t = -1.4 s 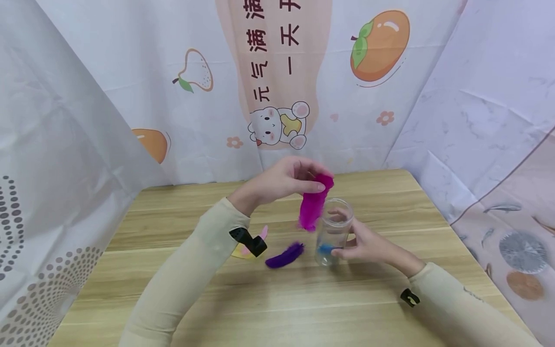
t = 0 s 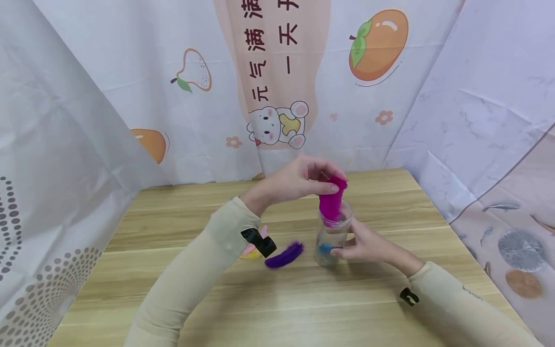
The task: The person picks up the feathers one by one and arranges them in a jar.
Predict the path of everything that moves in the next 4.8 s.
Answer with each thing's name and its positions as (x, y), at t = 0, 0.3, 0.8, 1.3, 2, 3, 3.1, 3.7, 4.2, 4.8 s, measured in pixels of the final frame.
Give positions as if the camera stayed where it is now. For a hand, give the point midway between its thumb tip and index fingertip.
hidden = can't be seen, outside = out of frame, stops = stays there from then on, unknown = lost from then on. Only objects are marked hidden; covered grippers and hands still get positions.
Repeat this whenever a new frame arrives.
magenta feather: (331, 200) (333, 205) (332, 208) (332, 210) (331, 214) (327, 244) stops
left hand: (342, 187) (342, 189) (342, 192) (342, 194) (343, 199) (336, 193) (335, 193) (325, 187) (310, 205) (299, 231)

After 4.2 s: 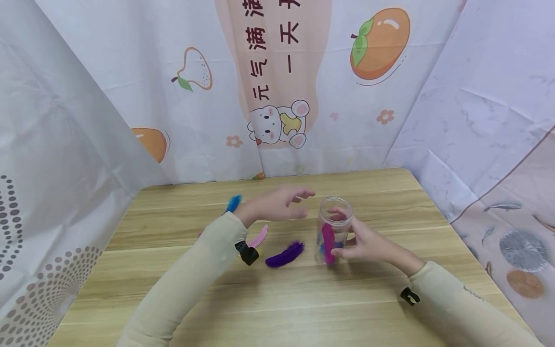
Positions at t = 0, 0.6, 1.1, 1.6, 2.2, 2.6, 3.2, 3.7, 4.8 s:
left hand: (311, 205) (300, 230) (297, 243) (299, 253) (297, 255) stops

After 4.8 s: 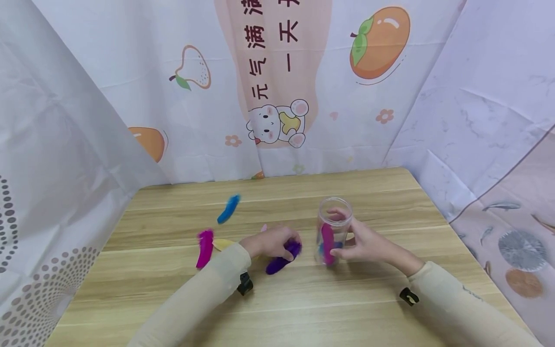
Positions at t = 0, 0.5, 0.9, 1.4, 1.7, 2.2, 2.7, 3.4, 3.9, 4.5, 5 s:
purple feather: (284, 258) (285, 259) (285, 259) (285, 258) (286, 257) (288, 257) (291, 258) (294, 255) (293, 253) (293, 250) (295, 246)
left hand: (295, 257) (295, 259) (296, 259) (296, 257) (297, 256) (300, 253) (304, 252) (306, 248) (304, 246) (304, 241) (308, 238)

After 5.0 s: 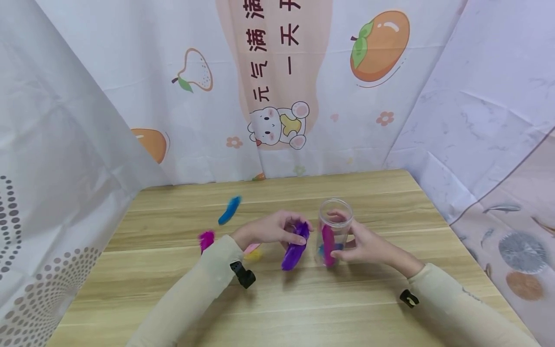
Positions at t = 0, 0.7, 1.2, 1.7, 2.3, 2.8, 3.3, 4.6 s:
purple feather: (296, 247) (298, 243) (299, 238) (298, 233) (297, 229) (299, 223) (303, 219) (316, 206)
left hand: (308, 239) (311, 234) (311, 229) (311, 224) (310, 219) (310, 213) (315, 209) (324, 197)

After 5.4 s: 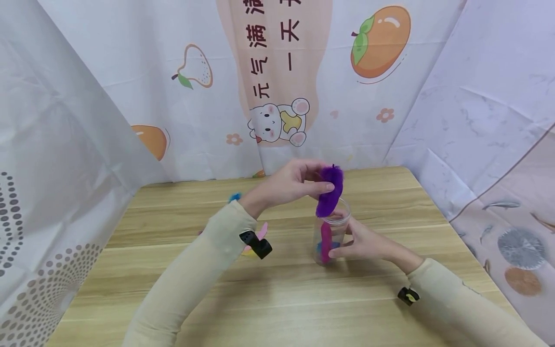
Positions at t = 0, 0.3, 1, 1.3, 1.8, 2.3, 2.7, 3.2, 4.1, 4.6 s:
purple feather: (330, 192) (332, 193) (335, 194) (333, 197) (333, 201) (331, 201) (331, 202) (328, 202) (329, 231) (329, 231)
left hand: (335, 183) (337, 182) (338, 184) (337, 189) (336, 193) (334, 192) (332, 192) (328, 193) (325, 194) (318, 193)

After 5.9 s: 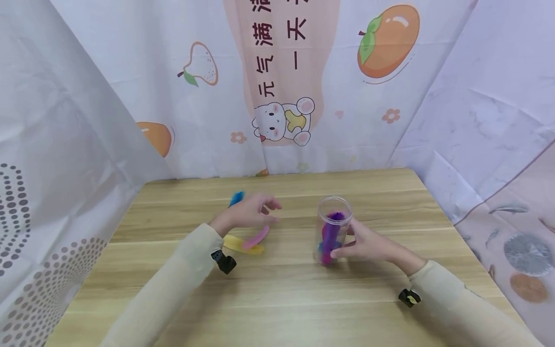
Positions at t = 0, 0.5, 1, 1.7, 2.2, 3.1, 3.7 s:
left hand: (278, 216) (258, 226) (254, 232) (254, 236) (259, 233) stops

